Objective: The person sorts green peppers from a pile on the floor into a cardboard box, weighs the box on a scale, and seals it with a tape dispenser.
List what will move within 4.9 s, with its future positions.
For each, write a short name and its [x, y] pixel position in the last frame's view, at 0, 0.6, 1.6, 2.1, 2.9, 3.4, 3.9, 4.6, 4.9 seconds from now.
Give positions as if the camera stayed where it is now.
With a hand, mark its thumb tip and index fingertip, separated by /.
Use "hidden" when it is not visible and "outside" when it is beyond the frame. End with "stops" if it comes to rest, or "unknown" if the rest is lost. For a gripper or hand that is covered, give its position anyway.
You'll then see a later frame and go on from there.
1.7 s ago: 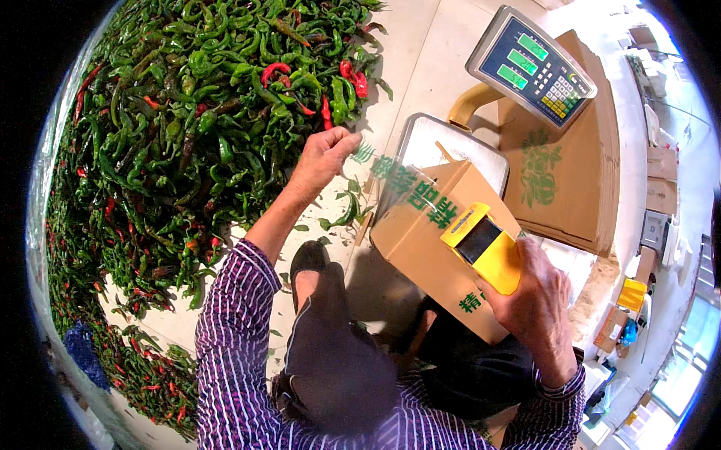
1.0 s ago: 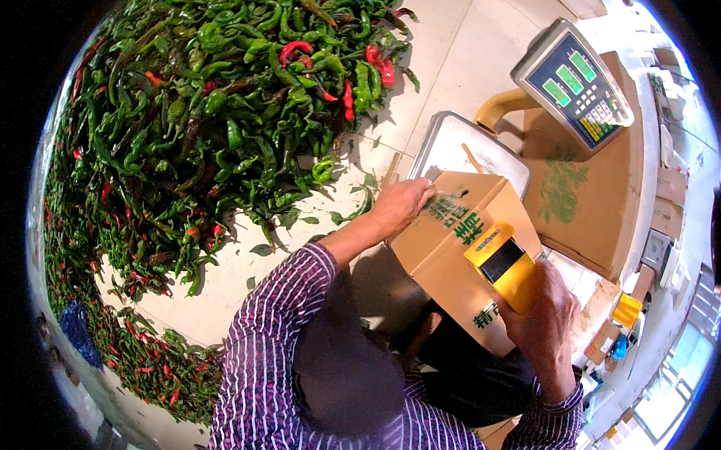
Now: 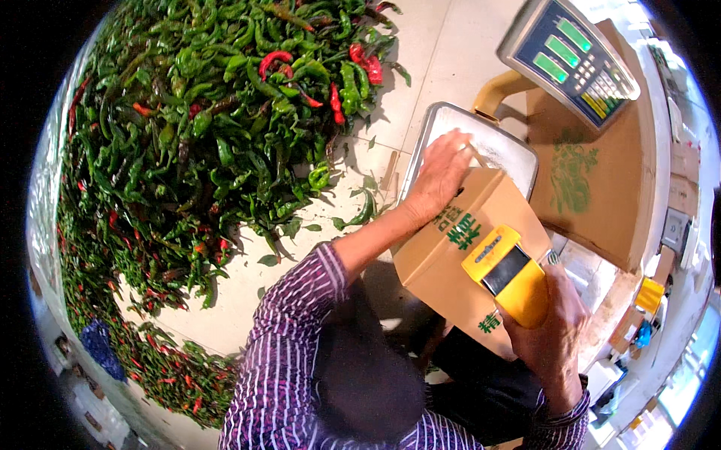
yellow tape dispenser: [508, 276] [501, 260] [533, 322] [488, 283] [484, 295] [486, 312] [491, 271] [548, 284] [545, 274]
cardboard box with green-printed tape: [467, 253] [511, 308] [511, 290] [496, 263] [512, 271] [499, 256] [476, 240] [452, 222] [443, 212]
left hand: [464, 157]/[457, 133] [500, 166]/[484, 156] [486, 152]/[468, 139] [506, 209]/[522, 177] [531, 249]/[546, 223] [534, 248]/[548, 224] [537, 251]/[550, 227] [472, 122]/[460, 94] [436, 83]/[432, 106]
right hand: [506, 304]/[538, 271] [508, 294]/[538, 259] [526, 336]/[548, 321] [481, 298]/[505, 278] [479, 304]/[498, 293] [480, 320]/[499, 313] [473, 276]/[477, 271] [557, 299]/[553, 260] [559, 272]/[543, 247]

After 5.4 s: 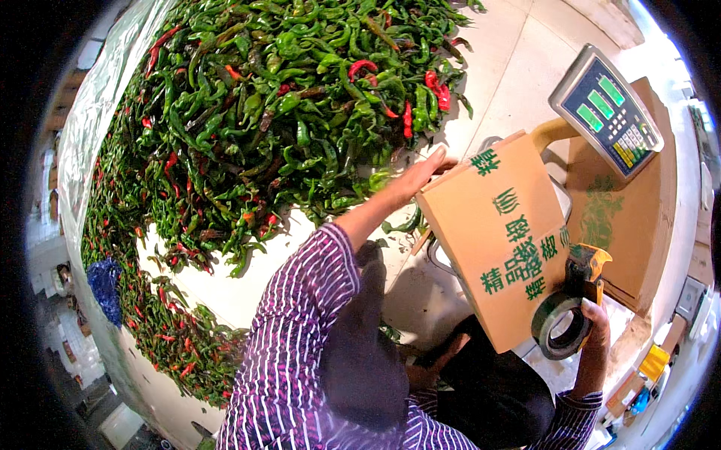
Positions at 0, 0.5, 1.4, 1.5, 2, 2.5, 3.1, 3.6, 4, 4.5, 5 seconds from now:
yellow tape dispenser: [572, 301] [580, 303] [595, 341] [606, 351] [577, 361] [601, 370] [576, 352] [566, 336] [567, 328] [566, 342] [564, 333]
cardboard box with green-printed tape: [498, 236] [502, 241] [549, 227] [556, 256] [525, 301] [519, 295] stops
left hand: [446, 149]/[463, 166] [442, 157]/[461, 166] [501, 127]/[498, 132] [530, 158]/[527, 162] [520, 207]/[520, 228] [622, 330]/[605, 318] [565, 302]/[550, 309] [456, 177]/[447, 196] [464, 195]/[456, 204] [444, 177]/[432, 188] [468, 211]/[459, 214]
right hand: [588, 306]/[575, 279] [596, 304]/[585, 276] [605, 359]/[610, 296] [616, 372]/[615, 305] [587, 374]/[585, 338] [569, 397]/[607, 369] [554, 385]/[596, 362] [555, 373]/[597, 349] [560, 363]/[597, 344] [558, 371]/[598, 343] [557, 366]/[598, 338]

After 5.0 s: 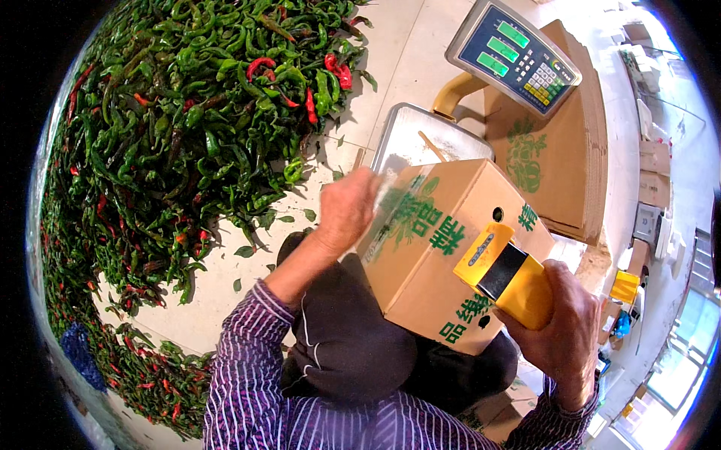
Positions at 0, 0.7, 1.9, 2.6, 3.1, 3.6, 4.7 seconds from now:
yellow tape dispenser: [505, 277] [525, 279] [504, 282] [485, 305] [470, 285] [453, 285] [487, 307]
cardboard box with green-printed tape: [453, 253] [451, 252] [475, 267] [479, 265] [473, 260] [455, 246] [381, 208]
left hand: [379, 180]/[370, 185] [402, 177]/[395, 153] [501, 177]/[499, 165] [497, 169]/[492, 155] [496, 166]/[490, 152] [490, 153]/[479, 142] [357, 225]/[352, 220]
right hand: [508, 311]/[543, 274] [510, 307]/[544, 274] [528, 325]/[553, 300] [487, 323]/[508, 310] [487, 305]/[495, 294] [462, 293]/[476, 280] [487, 223]/[470, 205]

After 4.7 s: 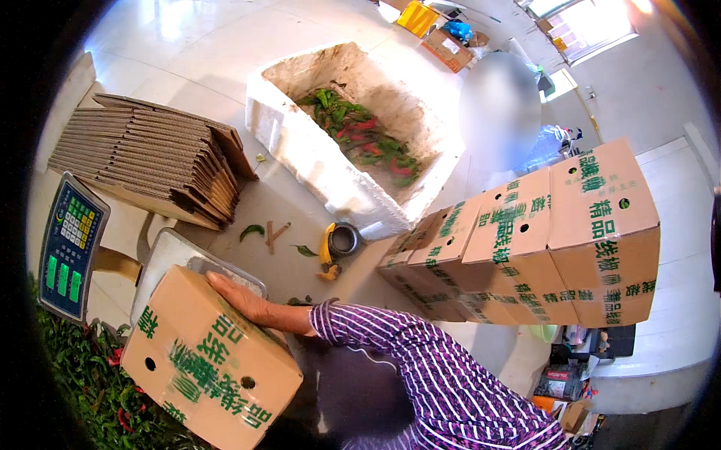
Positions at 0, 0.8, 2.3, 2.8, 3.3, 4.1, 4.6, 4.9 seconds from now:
cardboard box with green-printed tape: [212, 358] [240, 297] [666, 231] [642, 247] hidden hidden hidden hidden
left hand: [240, 359]/[241, 355] [162, 327]/[172, 305] [668, 137]/[640, 130] [573, 168]/[564, 175] outside [324, 434]/[323, 431] [306, 427]/[307, 424] [296, 420]/[296, 417]
right hand: [208, 279]/[203, 275] [339, 278]/[296, 268] [607, 231]/[601, 226] [509, 285]/[505, 285] [359, 318]/[363, 319] [314, 311]/[319, 310] [251, 142]/[257, 122] [249, 126]/[247, 118]

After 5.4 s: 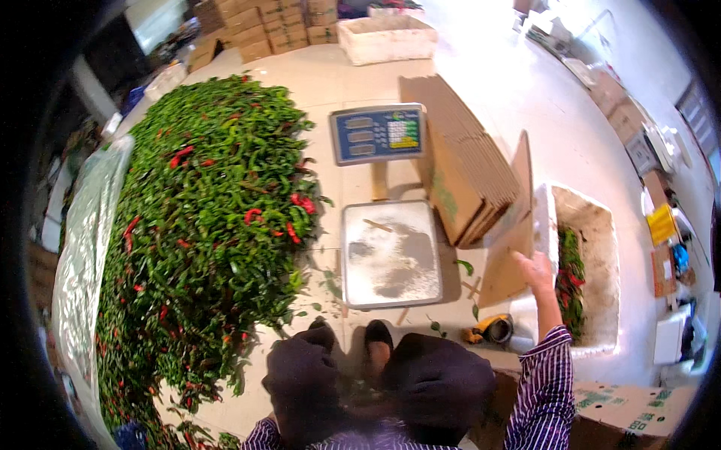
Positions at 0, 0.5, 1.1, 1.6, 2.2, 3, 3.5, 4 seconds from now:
plain folding cardboard box: [510, 231] [580, 214] [363, 282] [382, 285] [397, 275] [408, 295] [403, 293] [398, 288]
left hand: [314, 370]/[316, 370] [289, 318]/[289, 313] [359, 175]/[329, 168] [346, 176]/[333, 161] [304, 237]/[317, 208] [343, 252]/[344, 240] [355, 266]/[343, 266] [341, 241]/[344, 255]
right hand: [516, 260]/[525, 254] [607, 275]/[608, 266] [421, 341]/[420, 322] [415, 331]/[424, 293] [471, 271]/[476, 271] [468, 246]/[468, 235] [451, 246]/[451, 230] [384, 293]/[376, 254]

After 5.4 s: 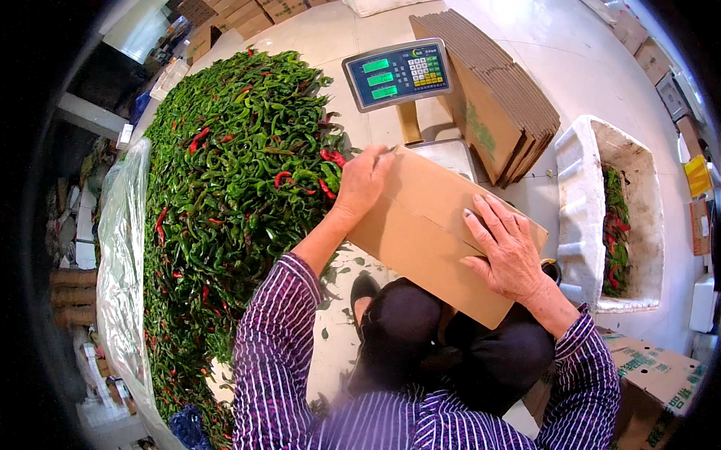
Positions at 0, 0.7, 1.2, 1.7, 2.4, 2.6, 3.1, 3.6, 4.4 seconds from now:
yellow tape dispenser: [550, 271] [550, 271] [550, 271] [524, 289] [608, 249] [550, 237] [395, 230] [390, 228] [354, 223]
plain folding cardboard box: [442, 231] [450, 238] [445, 239] [443, 249] [448, 238] [431, 237] [424, 242] [391, 253] [391, 253]
left hand: [392, 160]/[389, 150] [408, 160]/[411, 151] [390, 156]/[394, 155] [385, 161]/[391, 161] [398, 162]/[401, 157] [393, 163]/[397, 158] [400, 163]/[402, 156] [407, 160]/[417, 166] [375, 171]/[378, 183]
right hand: [467, 262]/[472, 215] [466, 255]/[471, 215] [561, 257]/[564, 250] [537, 290]/[535, 282] [592, 270]/[615, 239] [550, 255]/[586, 205] [466, 243]/[497, 201] [480, 248]/[508, 209] [465, 256]/[488, 215]

